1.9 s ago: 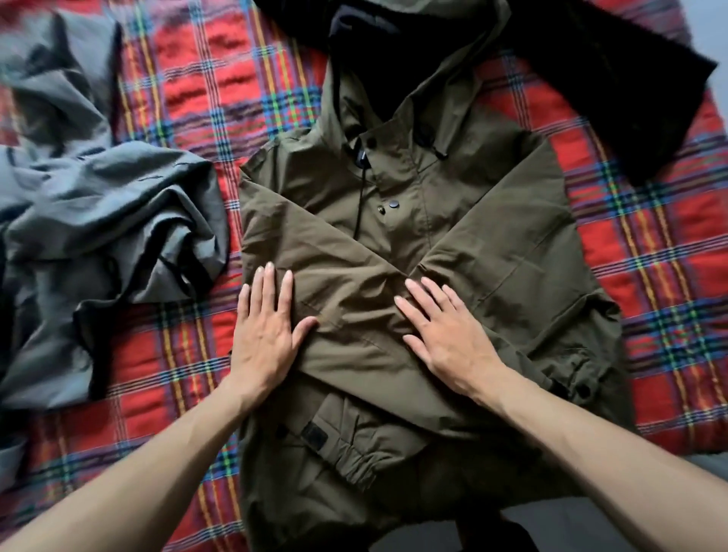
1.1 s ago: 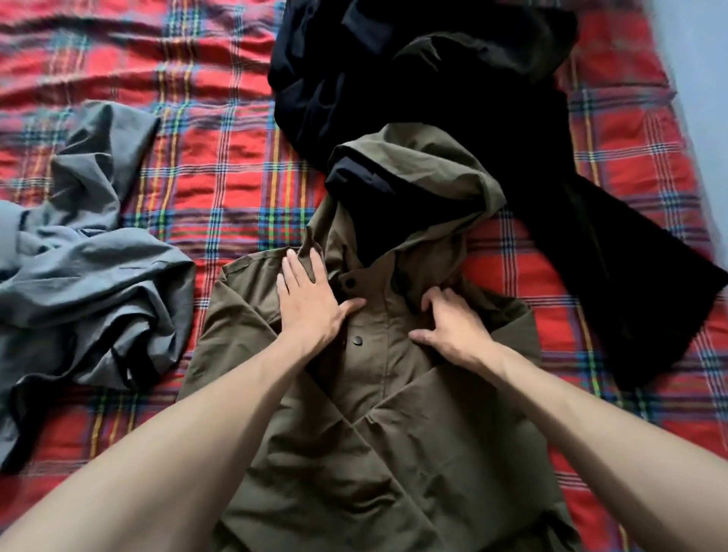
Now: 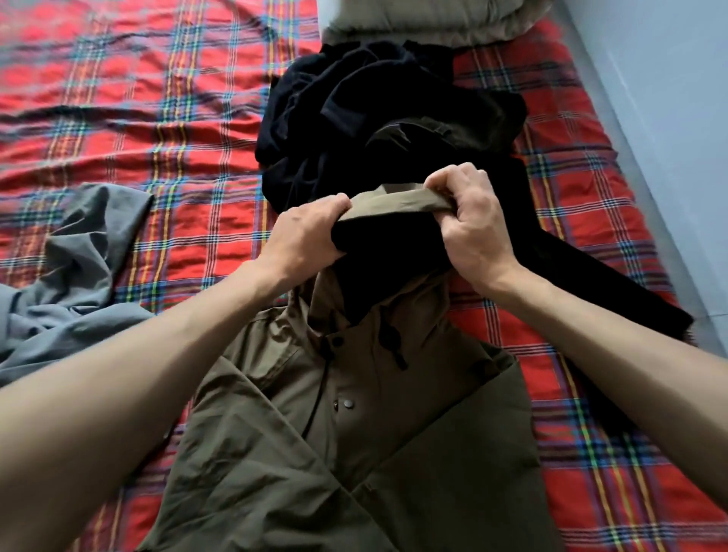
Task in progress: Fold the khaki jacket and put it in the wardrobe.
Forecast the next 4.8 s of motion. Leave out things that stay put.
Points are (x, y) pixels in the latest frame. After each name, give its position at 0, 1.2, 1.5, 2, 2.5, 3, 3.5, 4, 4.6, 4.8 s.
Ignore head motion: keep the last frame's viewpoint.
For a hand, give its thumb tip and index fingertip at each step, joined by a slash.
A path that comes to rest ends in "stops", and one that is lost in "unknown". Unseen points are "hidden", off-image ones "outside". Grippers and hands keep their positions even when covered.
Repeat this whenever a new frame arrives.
khaki hooded jacket: (370, 415) (361, 412) (361, 421) (360, 414) (361, 409) (365, 398) (364, 397) (364, 405) (361, 410) (361, 412)
left hand: (355, 243)/(346, 215) (343, 290)/(340, 277) (341, 227)/(332, 219) (320, 289)/(322, 283) (345, 267)/(337, 251) (322, 199)/(316, 215) (316, 194)/(304, 197) (348, 287)/(360, 251) (346, 208)/(357, 184) (345, 236)/(360, 207)
right hand: (445, 213)/(426, 194) (430, 272)/(445, 275) (363, 339)/(363, 308) (401, 286)/(420, 233) (436, 247)/(447, 238) (455, 204)/(449, 224) (448, 160)/(445, 185) (414, 277)/(454, 246) (430, 213)/(423, 190) (455, 232)/(449, 210)

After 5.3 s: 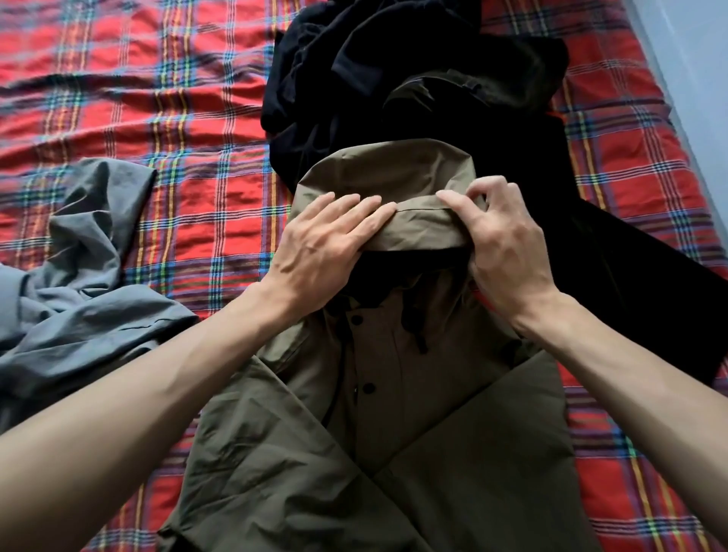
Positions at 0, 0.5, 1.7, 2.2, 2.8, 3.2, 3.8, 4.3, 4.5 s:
khaki hooded jacket: (381, 398) (380, 392) (380, 394) (382, 394) outside outside outside outside outside
left hand: (352, 228)/(383, 198) (364, 228)/(354, 186) (364, 299)/(346, 253) (319, 197)/(307, 197) outside/(269, 542) (277, 474)/(283, 465) (272, 531)/(253, 496) outside/(262, 538) (278, 550)/outside
right hand: (477, 223)/(455, 193) (423, 214)/(432, 174) (400, 285)/(421, 247) (454, 207)/(467, 197) (558, 551)/(515, 544) (480, 490)/(489, 480) (500, 550)/(515, 526) outside outside

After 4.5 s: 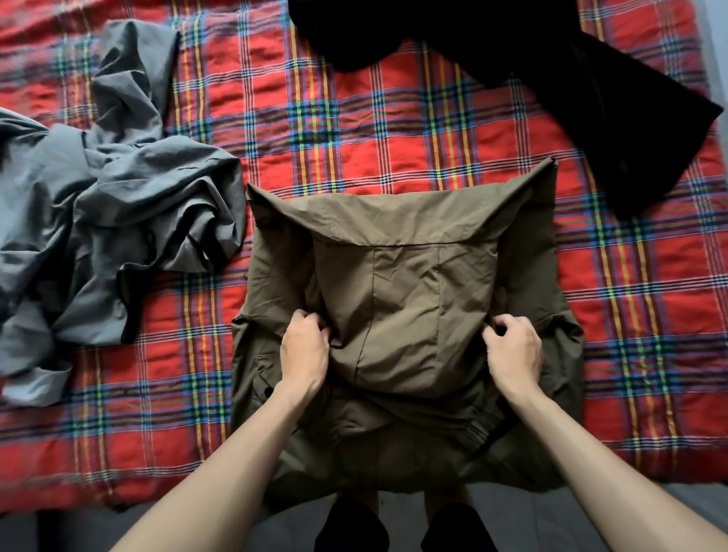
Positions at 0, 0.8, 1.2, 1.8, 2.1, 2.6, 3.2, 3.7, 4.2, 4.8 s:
left hand: (325, 327)/(318, 331) (315, 301)/(308, 303) (299, 295)/(303, 309) (336, 323)/(337, 316) (333, 341)/(327, 332) (263, 194)/(269, 205) (237, 204)/(240, 204) (366, 238)/(349, 204) (338, 237)/(308, 207) (398, 358)/(371, 310)
right hand: (487, 327)/(490, 327) (505, 299)/(494, 307) (503, 299)/(493, 296) (492, 337)/(486, 304) (501, 348)/(493, 322) (525, 171)/(525, 184) (541, 192)/(537, 196) (432, 234)/(445, 199) (477, 228)/(512, 197) (424, 347)/(443, 306)

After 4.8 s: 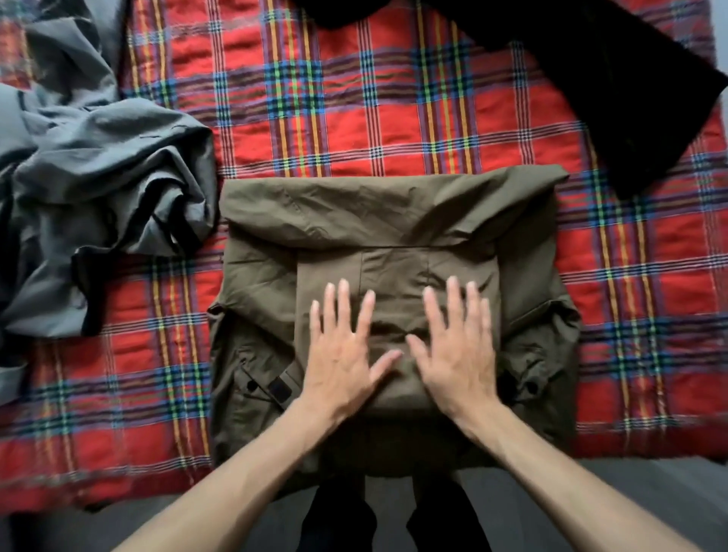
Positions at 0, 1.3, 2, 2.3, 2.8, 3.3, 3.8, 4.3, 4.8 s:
khaki hooded jacket: (392, 324) (394, 327) (395, 230) (391, 150) (386, 231) (387, 233) (389, 236) (393, 232) (385, 238)
left hand: (390, 346)/(361, 295) (224, 179)/(220, 198) (166, 25)/(151, 19) (135, 40)/(133, 13) (244, 295)/(222, 277) (275, 237)/(247, 196) (333, 195)/(316, 158) (308, 199)/(270, 169) (308, 283)/(281, 244)
right hand: (418, 334)/(438, 290) (547, 180)/(549, 196) (579, 3)/(590, 3) (630, 41)/(629, 5) (524, 278)/(537, 257) (509, 221)/(519, 189) (405, 194)/(420, 152) (491, 183)/(529, 153) (461, 275)/(481, 234)

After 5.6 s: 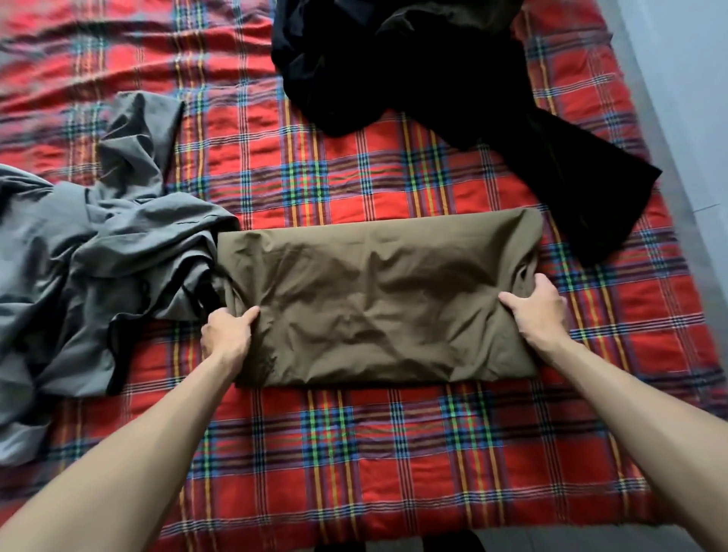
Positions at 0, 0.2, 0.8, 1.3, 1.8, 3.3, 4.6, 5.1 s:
left hand: (253, 307)/(227, 319) (264, 274)/(246, 276) (298, 308)/(189, 241) unknown
right hand: (500, 291)/(521, 294) (495, 275)/(520, 274) outside unknown

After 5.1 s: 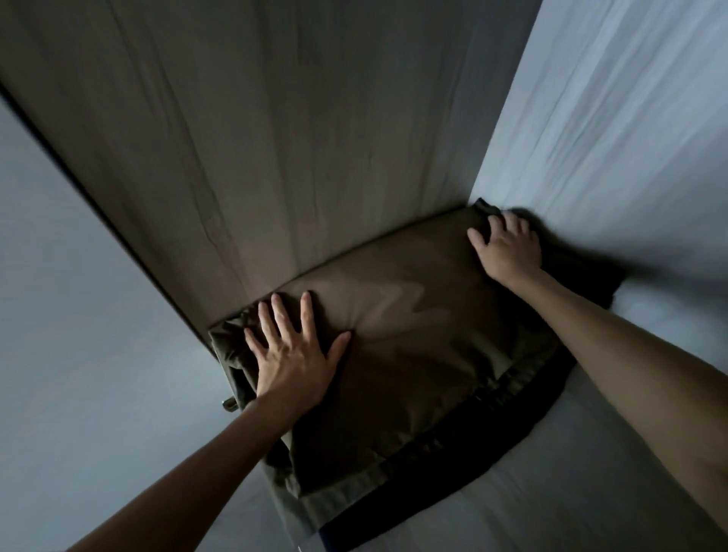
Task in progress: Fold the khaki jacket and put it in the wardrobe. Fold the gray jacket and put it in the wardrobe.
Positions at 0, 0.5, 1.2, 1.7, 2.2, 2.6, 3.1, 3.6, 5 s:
khaki hooded jacket: (404, 347) (400, 334) (405, 345) (420, 345) (420, 345) hidden hidden hidden hidden
left hand: (346, 332)/(301, 297) (421, 423)/(384, 352) (340, 369)/(304, 318) (313, 381)/(295, 330) (105, 504)/(120, 465) outside unknown
right hand: (479, 236)/(501, 224) (470, 328)/(478, 295) (358, 336)/(374, 290) (324, 427)/(343, 364) (117, 546)/(137, 502) outside unknown

